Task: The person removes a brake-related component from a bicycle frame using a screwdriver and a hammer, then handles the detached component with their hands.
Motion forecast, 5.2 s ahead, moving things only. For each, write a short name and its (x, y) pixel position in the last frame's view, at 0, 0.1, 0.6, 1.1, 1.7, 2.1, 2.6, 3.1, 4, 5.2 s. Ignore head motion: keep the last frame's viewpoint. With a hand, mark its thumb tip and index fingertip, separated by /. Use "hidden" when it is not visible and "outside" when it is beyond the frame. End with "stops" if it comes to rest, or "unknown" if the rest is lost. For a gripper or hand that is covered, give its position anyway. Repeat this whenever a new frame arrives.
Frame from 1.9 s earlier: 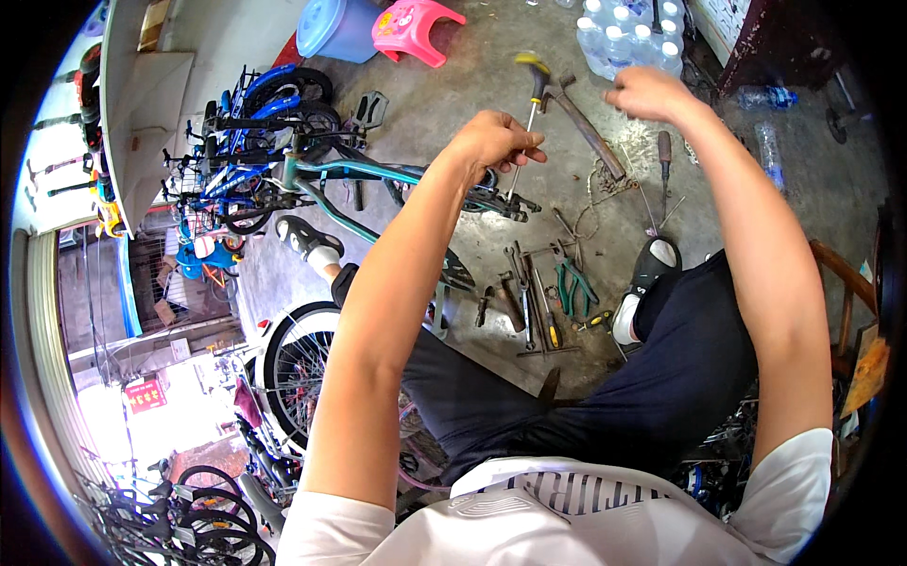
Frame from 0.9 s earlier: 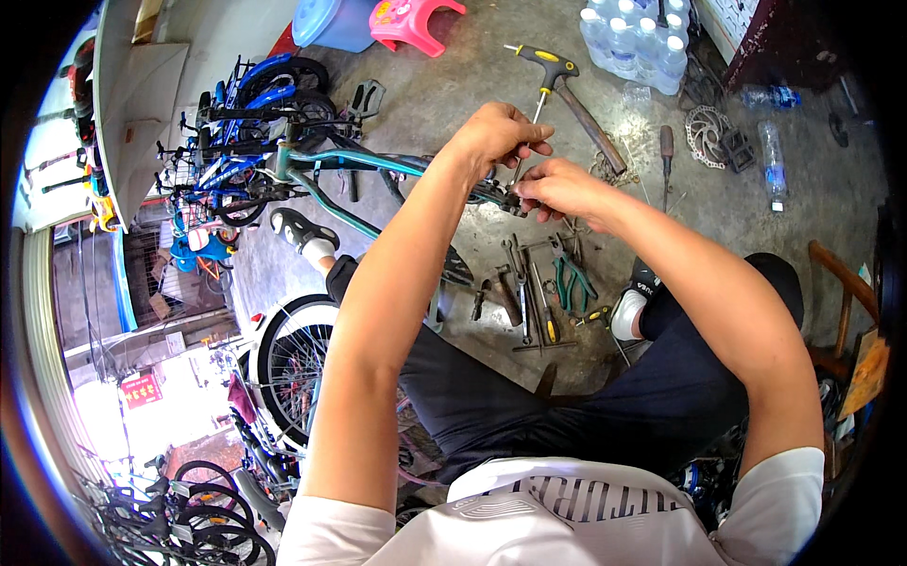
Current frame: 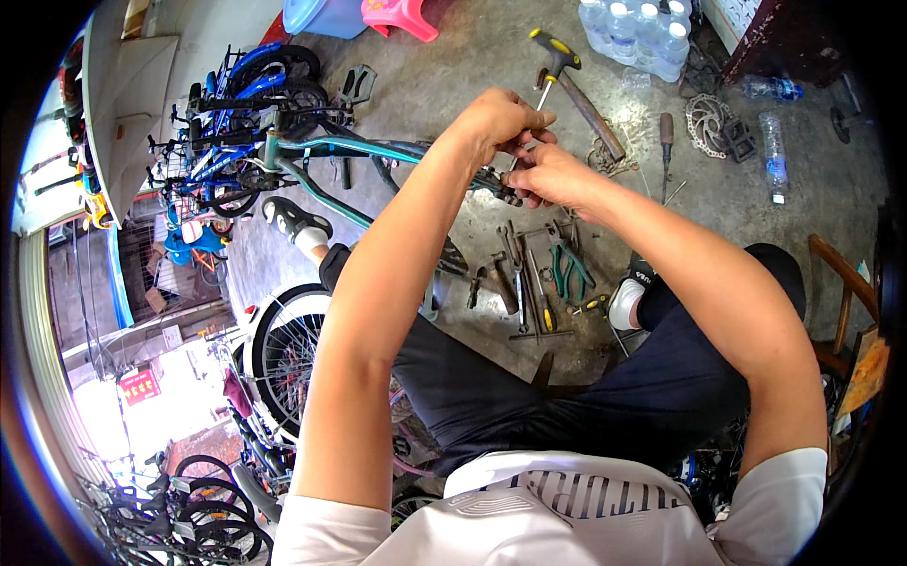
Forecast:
T-handle hex key with black and yellow grip: (547, 85) (545, 85) (538, 75) (510, 69) (522, 82) (515, 82) (517, 80) (498, 56) (532, 68) (510, 76)
black disc brake caliper: (510, 194) (509, 192) (511, 189) (506, 188) (508, 190) (509, 190) (511, 190) (518, 185) (518, 188) (560, 214)
left hand: (548, 117)/(544, 125) (547, 116)/(543, 124) (546, 103)/(532, 108) (522, 96)/(506, 100) (524, 107)/(519, 117) (522, 106)/(516, 115) (519, 105)/(516, 114) (511, 80)/(509, 90) (536, 101)/(532, 107) (515, 72)/(518, 73)
right hand: (502, 181)/(509, 184) (500, 178)/(507, 181) (504, 174)/(515, 183) (504, 176)/(513, 184) (503, 177)/(511, 184) (503, 176)/(511, 182) (506, 178)/(512, 182) (511, 147)/(520, 154) (523, 178)/(528, 183) (506, 141)/(512, 150)

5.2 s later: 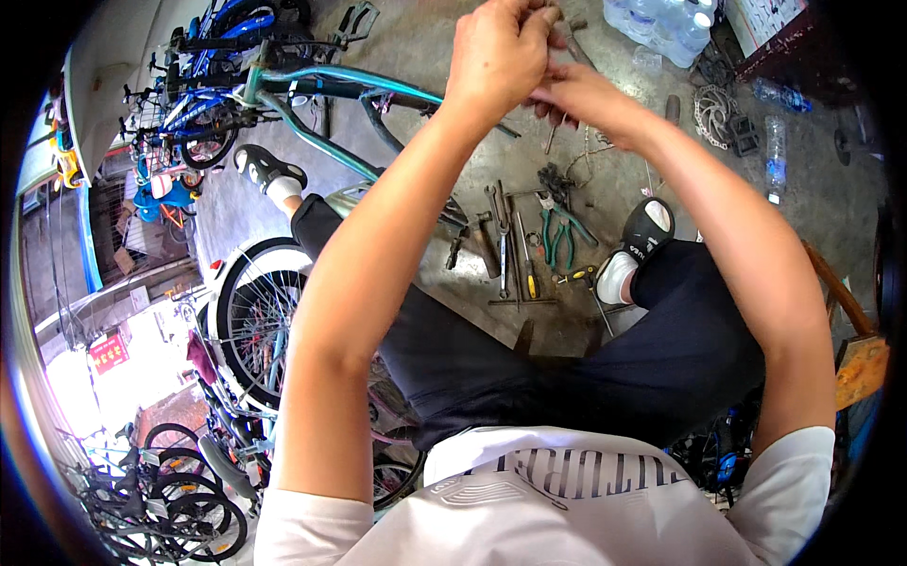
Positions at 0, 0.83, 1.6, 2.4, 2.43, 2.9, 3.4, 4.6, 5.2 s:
T-handle hex key with black and yellow grip: (546, 20) (501, 211) (497, 220) (504, 226) (505, 224) (501, 240) (492, 243) stops
black disc brake caliper: (554, 183) (554, 183) (554, 183) (554, 183) (554, 183) (555, 181) (577, 167) (511, 216) (508, 246)
left hand: (551, 17)/(552, 20) (515, 246)/(511, 243) (500, 260)/(495, 264) (514, 263)/(515, 263) (514, 263)/(514, 262) (522, 258)/(519, 257) (555, 252)/(553, 247) (540, 210)/(559, 191) (540, 241)/(582, 209)
right hand: (524, 89)/(526, 101) (663, 161)/(663, 165) (541, 166)/(536, 164) (549, 143)/(544, 131) (552, 141)/(549, 130) (568, 188)/(572, 176) (603, 174)/(597, 156) (564, 253)/(550, 188) (547, 270)/(518, 164)

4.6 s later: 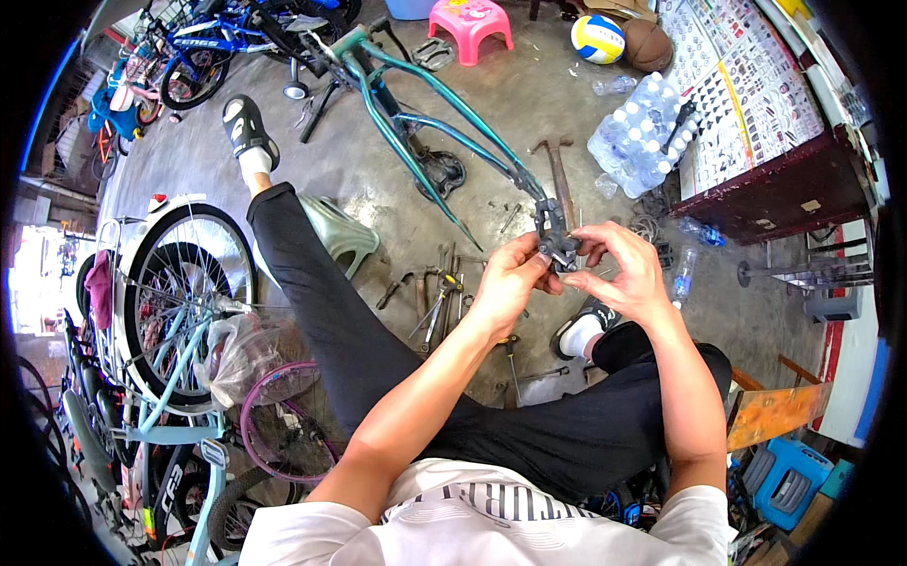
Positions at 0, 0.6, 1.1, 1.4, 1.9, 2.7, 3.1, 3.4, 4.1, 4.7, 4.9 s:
black disc brake caliper: (557, 241) (555, 258) (568, 254) (564, 250) (560, 257) (568, 251) (571, 252) (570, 257) (574, 253) stops
left hand: (548, 254)/(562, 245) (550, 272)/(573, 261) (538, 282)/(545, 235) (542, 286)/(551, 241) (544, 276)/(543, 250) (543, 280)/(550, 241) (553, 292)/(552, 241) (550, 279)/(551, 243) (542, 268)/(548, 258) (540, 255)/(550, 252) (549, 268)/(550, 254)
right hand: (566, 283)/(576, 234) (556, 291)/(567, 211) (568, 281)/(577, 211) (564, 283)/(574, 206) (573, 272)/(565, 216) (556, 295)/(574, 197) (557, 293)/(575, 200) (548, 299)/(575, 202) (548, 286)/(585, 205) (554, 276)/(592, 203) (559, 273)/(597, 196)

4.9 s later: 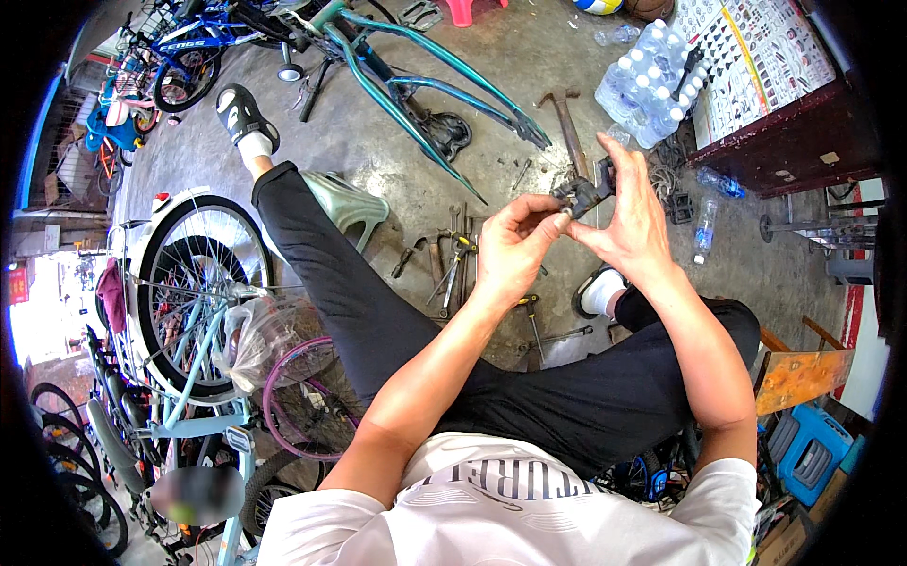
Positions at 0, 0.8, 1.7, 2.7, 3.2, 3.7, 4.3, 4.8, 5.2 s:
black disc brake caliper: (584, 191) (589, 207) (574, 210) (574, 207) (561, 218) (580, 204) (572, 216) (565, 226) (582, 215)
left hand: (560, 218)/(560, 203) (572, 240)/(559, 202) (572, 254)/(554, 205) (557, 247)/(556, 200) (532, 212)/(552, 217) (546, 226)/(561, 200) (547, 231)/(559, 211) (530, 211)/(556, 218) (550, 240)/(560, 206)
right hand: (571, 223)/(604, 137) (575, 245)/(584, 147) (563, 259)/(572, 158) (571, 253)/(588, 159) (560, 268)/(572, 172) (572, 248)/(598, 158) (566, 260)/(586, 173) (561, 277)/(575, 185) (571, 260)/(596, 171)

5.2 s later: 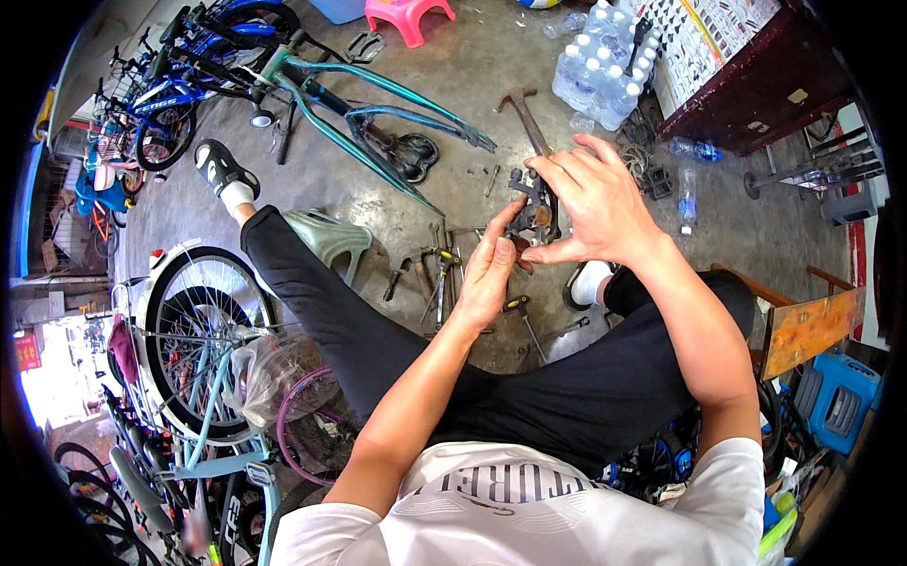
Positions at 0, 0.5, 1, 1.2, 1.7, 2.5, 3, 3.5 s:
black disc brake caliper: (534, 208) (524, 219) (519, 225) (518, 223) (515, 226) (508, 227) stops
left hand: (507, 238)/(517, 204) (516, 261)/(506, 209) (518, 263)/(501, 210) (519, 264)/(501, 208) (507, 249)/(499, 224) (488, 232)/(497, 230) (483, 222)/(503, 229) (485, 232)/(500, 221)
right hand: (531, 254)/(537, 163) (538, 258)/(520, 165) (535, 257)/(519, 175) (536, 255)/(520, 173) (535, 263)/(515, 179) (530, 263)/(509, 182) (524, 278)/(509, 185) (523, 274)/(513, 181)

